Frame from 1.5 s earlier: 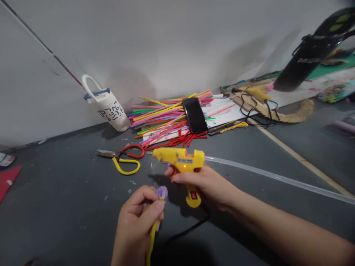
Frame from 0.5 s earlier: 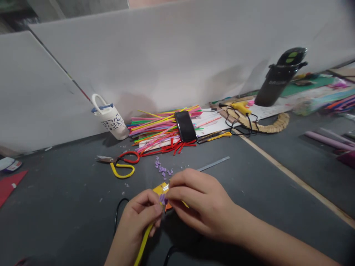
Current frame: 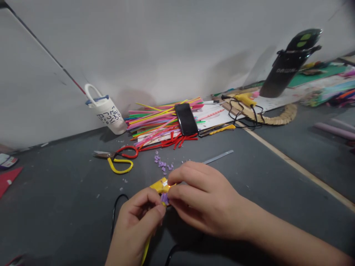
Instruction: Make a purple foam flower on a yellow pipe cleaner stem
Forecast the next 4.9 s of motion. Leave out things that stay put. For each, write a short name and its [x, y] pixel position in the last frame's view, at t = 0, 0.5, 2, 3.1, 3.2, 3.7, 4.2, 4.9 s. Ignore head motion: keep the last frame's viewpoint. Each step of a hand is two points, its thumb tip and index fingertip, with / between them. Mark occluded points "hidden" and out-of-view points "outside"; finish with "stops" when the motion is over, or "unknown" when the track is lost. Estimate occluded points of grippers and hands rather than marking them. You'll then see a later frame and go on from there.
purple foam flower on yellow pipe cleaner stem: [165, 200] [166, 199] [165, 190] stops
left hand: [167, 203]/[161, 215] [168, 204]/[165, 216] [167, 197]/[168, 200] [167, 195]/[167, 200] stops
right hand: [172, 198]/[170, 199] [174, 198]/[170, 201] [175, 189]/[173, 188] [177, 189]/[171, 190] [178, 181]/[174, 184] [171, 185]/[172, 187] [172, 190]/[168, 192] [172, 186]/[167, 188]

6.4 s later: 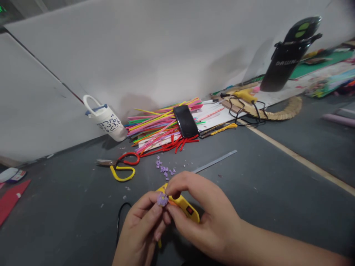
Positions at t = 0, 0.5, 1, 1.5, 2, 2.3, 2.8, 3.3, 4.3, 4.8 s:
yellow hot glue gun: [178, 200] [178, 200] [178, 200] [178, 200] [178, 200] [170, 193] [166, 176] [185, 160] [190, 176] [180, 182]
purple foam flower on yellow pipe cleaner stem: [163, 200] [165, 201] [167, 201] [167, 199] [159, 191] [139, 181] [121, 200] [140, 214] [145, 203] [163, 204]
left hand: [164, 200]/[167, 204] [167, 202]/[170, 205] [167, 203]/[172, 203] [169, 202]/[172, 205] [160, 193]/[164, 199] [144, 184]/[147, 184] [117, 202]/[124, 202] [132, 218]/[140, 214] [136, 211]/[142, 212] [156, 214]/[163, 214]
right hand: [173, 204]/[166, 201] [174, 200]/[167, 203] [176, 198]/[168, 204] [176, 197]/[170, 203] [179, 187]/[184, 196] [175, 200]/[186, 197] [178, 183]/[185, 178] [177, 181]/[171, 181] [173, 200]/[170, 189] [166, 206]/[169, 194]

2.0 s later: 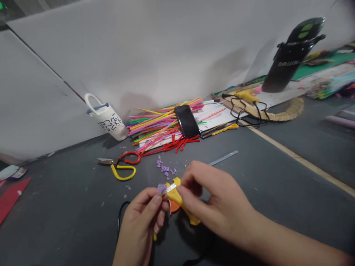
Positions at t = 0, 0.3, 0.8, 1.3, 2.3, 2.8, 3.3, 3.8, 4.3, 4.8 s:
yellow hot glue gun: [174, 191] [172, 192] [169, 176] [189, 160] [194, 176] [183, 182] [187, 185] [185, 194] [181, 189] [187, 196]
purple foam flower on yellow pipe cleaner stem: [161, 191] [141, 180] [124, 198] [143, 213] [147, 202] [165, 204] [166, 208] [164, 212] [166, 207] [166, 206]
left hand: [162, 192]/[166, 198] [146, 184]/[149, 184] [120, 201]/[127, 201] [135, 217]/[143, 212] [138, 209]/[144, 211] [158, 213]/[165, 214] [163, 214]/[168, 214] [163, 212]/[165, 213] [162, 214]/[170, 215] [161, 213]/[167, 217]
right hand: [181, 187]/[186, 195] [176, 199]/[187, 197] [179, 183]/[187, 178] [180, 181]/[174, 180] [175, 200]/[172, 188] [169, 205]/[171, 194] [172, 208]/[171, 196] [173, 211]/[168, 200] [174, 206]/[172, 195] [169, 196]/[167, 184]

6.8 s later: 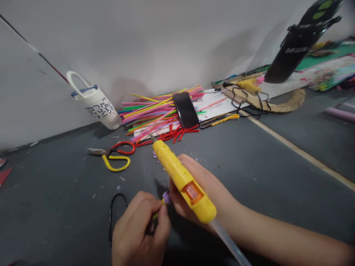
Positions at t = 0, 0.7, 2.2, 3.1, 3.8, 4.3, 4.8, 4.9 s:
yellow hot glue gun: [182, 178] [187, 170] [190, 163] [174, 176] [169, 172] stops
purple foam flower on yellow pipe cleaner stem: [165, 199] [166, 202] [138, 206] [150, 194] [161, 196] [160, 197] stops
left hand: [160, 205]/[166, 216] [159, 208]/[166, 222] [142, 214]/[158, 211] [145, 198]/[157, 212] [157, 203]/[164, 224] [159, 204]/[168, 224] unknown
right hand: [167, 199]/[175, 189] [171, 195]/[174, 183] [186, 184]/[180, 169] [175, 179]/[186, 184] [168, 199]/[164, 200] [170, 197]/[165, 203] [169, 200]/[167, 200] [169, 198]/[166, 200]

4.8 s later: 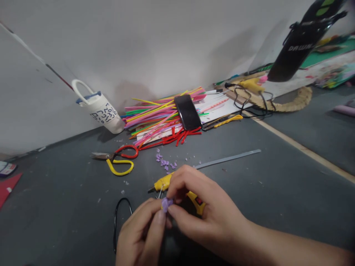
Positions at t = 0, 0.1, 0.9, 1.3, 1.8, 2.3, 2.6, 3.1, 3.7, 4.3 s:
right hand: [173, 206]/[171, 207] [173, 204]/[170, 206] [174, 209]/[174, 208] [176, 207]/[174, 207] [175, 199]/[178, 204] [174, 207]/[172, 212] [177, 207]/[174, 218] [177, 205]/[170, 211] [170, 201]/[165, 202] [173, 202]/[164, 200]

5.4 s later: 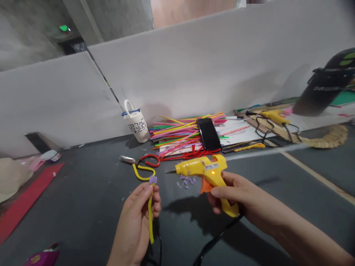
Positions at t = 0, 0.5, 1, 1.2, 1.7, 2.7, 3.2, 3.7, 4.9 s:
yellow hot glue gun: [208, 169] [217, 195] [220, 195] [222, 195] [228, 201] [234, 194] [221, 190] [220, 189] [231, 197]
purple foam flower on yellow pipe cleaner stem: [153, 183] [161, 187] [166, 192] [165, 191] [164, 191] [169, 195] [188, 208] [186, 205] [174, 194]
left hand: [154, 184]/[156, 189] [164, 189]/[163, 197] [169, 196]/[165, 201] [169, 195]/[167, 200] [165, 193]/[165, 202] [170, 199]/[170, 204] [187, 213]/[192, 219] [192, 209]/[188, 212] [177, 197]/[177, 209]
right hand: [207, 188]/[204, 190] [204, 207]/[195, 199] [203, 208]/[198, 201] [204, 207]/[198, 200] [208, 210]/[201, 203] [208, 207]/[204, 202] [200, 205]/[197, 198] [201, 205]/[196, 195] [208, 205]/[204, 203]

